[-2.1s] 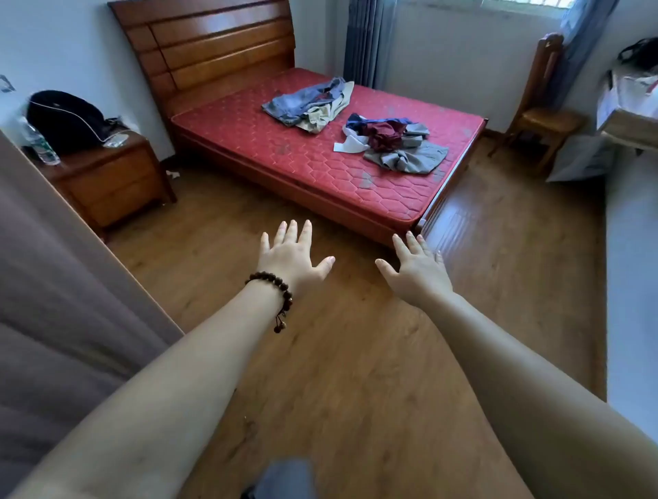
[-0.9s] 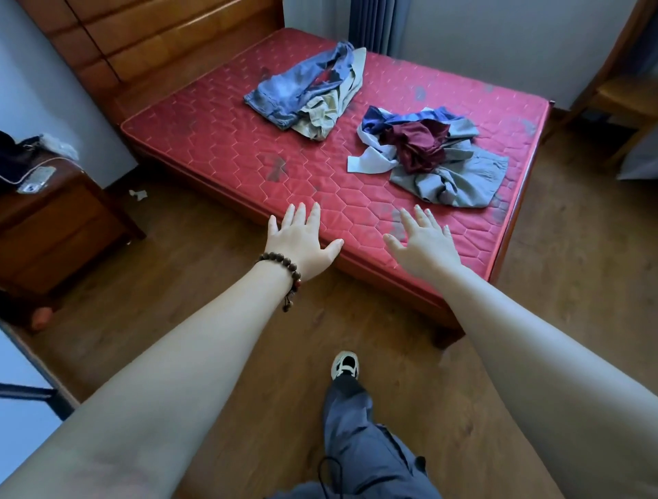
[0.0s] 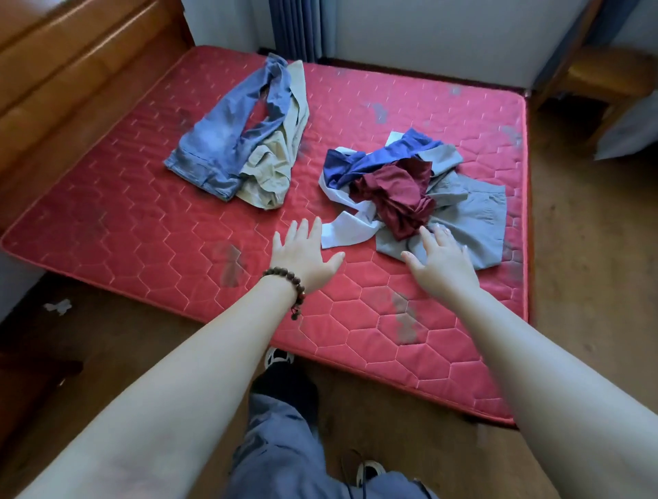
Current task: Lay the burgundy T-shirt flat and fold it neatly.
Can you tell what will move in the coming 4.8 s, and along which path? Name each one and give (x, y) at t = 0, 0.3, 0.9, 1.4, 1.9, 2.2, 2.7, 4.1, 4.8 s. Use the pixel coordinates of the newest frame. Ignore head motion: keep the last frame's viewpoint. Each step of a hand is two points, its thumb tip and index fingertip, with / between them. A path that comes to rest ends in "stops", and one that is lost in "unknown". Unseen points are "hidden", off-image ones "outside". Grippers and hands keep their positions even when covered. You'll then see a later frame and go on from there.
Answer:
burgundy T-shirt: (396, 193) (396, 193) (396, 193) (396, 193) (388, 188) (389, 158) outside outside outside
left hand: (340, 250)/(316, 214) (310, 186)/(298, 158) (317, 151)/(309, 127) (349, 178)/(344, 156) (359, 175)/(352, 152) (376, 135)/(367, 112) outside outside outside
right hand: (405, 250)/(423, 225) (366, 198)/(388, 183) (369, 167)/(390, 157) (376, 183)/(388, 167) (388, 167)/(386, 163) (395, 112)/(391, 112) outside outside outside

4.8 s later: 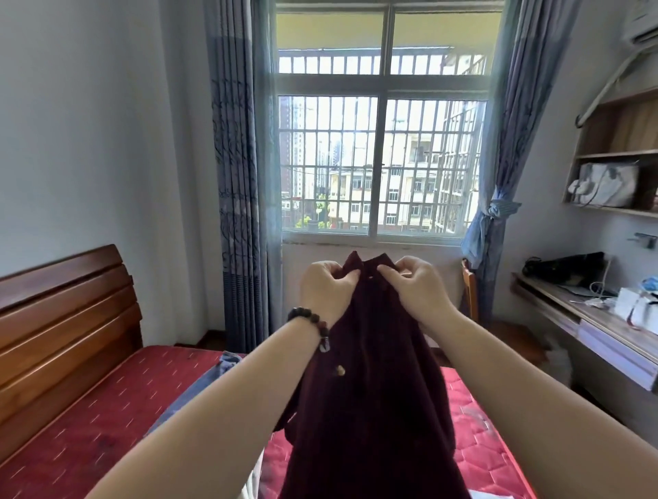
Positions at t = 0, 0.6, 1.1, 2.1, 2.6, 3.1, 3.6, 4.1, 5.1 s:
burgundy T-shirt: (372, 396) (351, 393) (346, 408) (367, 404) (312, 459) (271, 481) outside hidden outside
left hand: (360, 269)/(354, 284) (365, 290)/(371, 277) (350, 297)/(342, 278) (327, 348)/(324, 352) (275, 350)/(278, 351) (242, 456)/(235, 463) outside unknown
right hand: (378, 266)/(387, 277) (378, 268)/(373, 243) (370, 273)/(379, 268) (404, 266)/(410, 259) (378, 280)/(381, 273) (354, 283)/(359, 274) (418, 426)/(424, 414) outside outside

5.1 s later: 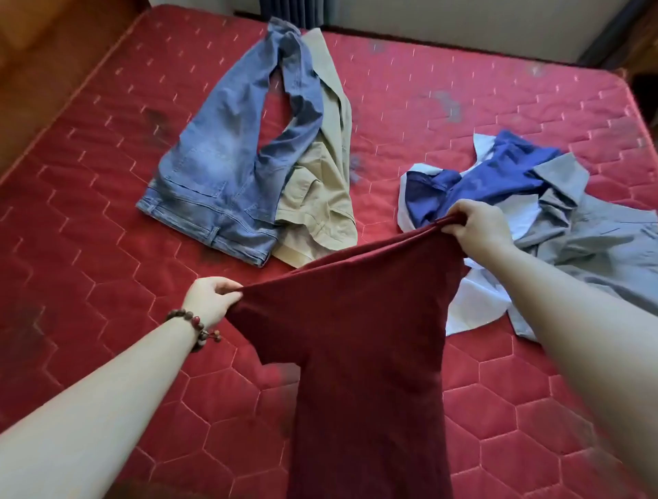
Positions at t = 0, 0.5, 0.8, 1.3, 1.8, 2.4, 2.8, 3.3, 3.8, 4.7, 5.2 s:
burgundy T-shirt: (370, 365) (352, 313) (354, 321) (346, 304) (343, 297) (343, 297) (343, 297) (349, 308) (353, 337) stops
blue jeans: (226, 165) (226, 165) (226, 165) (226, 165) (214, 176) (138, 189) stops
khaki trousers: (321, 185) (321, 185) (321, 185) (321, 185) (311, 188) (217, 199) stops
left hand: (239, 296)/(243, 291) (274, 266)/(269, 255) (352, 279)/(346, 250) (338, 252)/(335, 238) (281, 221)/(296, 210) (314, 243)/(315, 227) (340, 262)/(332, 244) (307, 238)/(293, 234) (316, 273)/(304, 253) (324, 347)/(311, 319) (316, 400)/(295, 370)
right hand: (442, 229)/(444, 220) (385, 221)/(387, 204) (353, 262)/(350, 244) (354, 235)/(362, 230) (345, 231)/(354, 211) (341, 244)/(343, 225) (352, 233)/(353, 218) (368, 219)/(379, 202) (367, 256)/(373, 237) (388, 357)/(400, 332) (396, 419)/(412, 390)

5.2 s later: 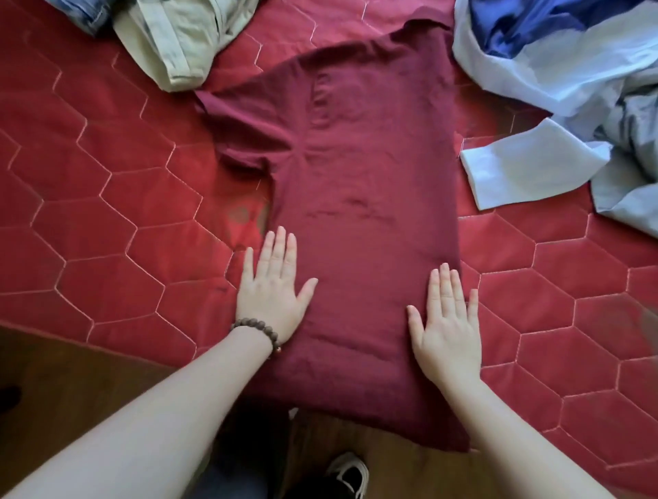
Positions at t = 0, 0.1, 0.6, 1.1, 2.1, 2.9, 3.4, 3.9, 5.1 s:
burgundy T-shirt: (360, 226) (360, 226) (360, 226) (360, 226) (382, 210) (381, 227) (378, 242) (379, 236) (379, 222)
left hand: (308, 275)/(281, 236) (306, 287)/(276, 249) (310, 368)/(279, 322) (361, 252)/(351, 214) (348, 191)/(323, 147) (317, 217)/(299, 188) (317, 216)/(301, 187) (312, 229)/(300, 206) (284, 207)/(298, 163)
right hand: (413, 305)/(440, 274) (417, 318)/(445, 287) (431, 389)/(458, 350) (373, 260)/(387, 230) (242, 101)/(228, 71) (383, 120)/(358, 136) (338, 165)/(315, 146) (378, 156)/(361, 145) (305, 75)/(321, 81)

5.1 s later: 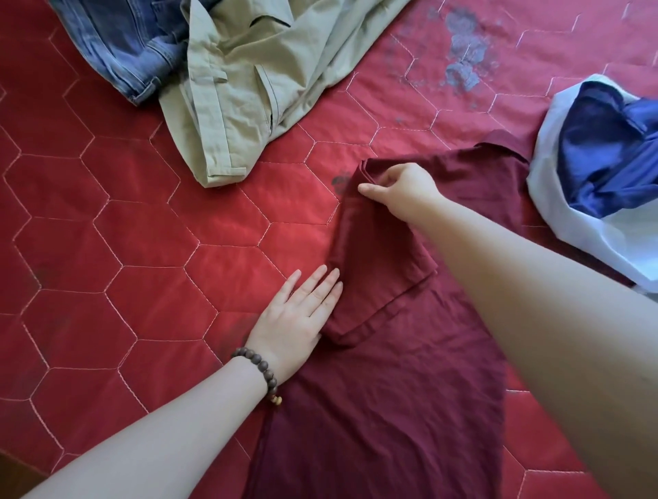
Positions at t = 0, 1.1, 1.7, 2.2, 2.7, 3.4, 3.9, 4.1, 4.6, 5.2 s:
burgundy T-shirt: (406, 334) (395, 338) (395, 338) (395, 338) (395, 338) (395, 338) (395, 338) (395, 338) (395, 338) (392, 375)
left hand: (307, 329)/(332, 283) (374, 309)/(367, 261) (378, 320)/(377, 265) (377, 333)/(373, 268) (326, 294)/(347, 269) (371, 386)/(378, 316) (336, 472)/(342, 400) outside/(350, 466) outside/(262, 496) outside
right hand: (358, 187)/(374, 192) (355, 226)/(349, 194) (443, 207)/(456, 176) (443, 316)/(463, 278) (398, 357)/(418, 316) (394, 369)/(419, 327) (407, 487)/(439, 437) outside/(399, 454) outside outside

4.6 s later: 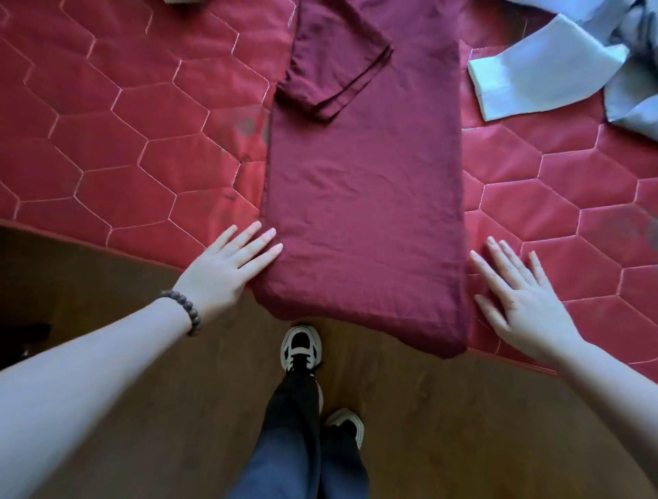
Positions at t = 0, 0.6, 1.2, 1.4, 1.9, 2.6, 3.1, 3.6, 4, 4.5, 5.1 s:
burgundy T-shirt: (365, 154) (369, 153) (373, 139) (373, 136) (369, 128) (367, 86) (368, 31) (364, 25) stops
left hand: (240, 269)/(275, 241) (270, 234)/(282, 243) (284, 184)/(271, 197) (298, 171)/(281, 177) (294, 132)/(287, 136) (309, 3)/(294, 7) outside (359, 30)/outside (351, 57)/(340, 25) (341, 95)/(322, 60) (365, 70)/(382, 39)
right hand: (477, 295)/(473, 250) (446, 267)/(426, 272) (445, 189)/(445, 201) (441, 162)/(438, 164) (452, 142)/(445, 139) outside/(437, 4) outside outside (370, 28)/outside (390, 84)/(404, 50) (413, 92)/(439, 61)

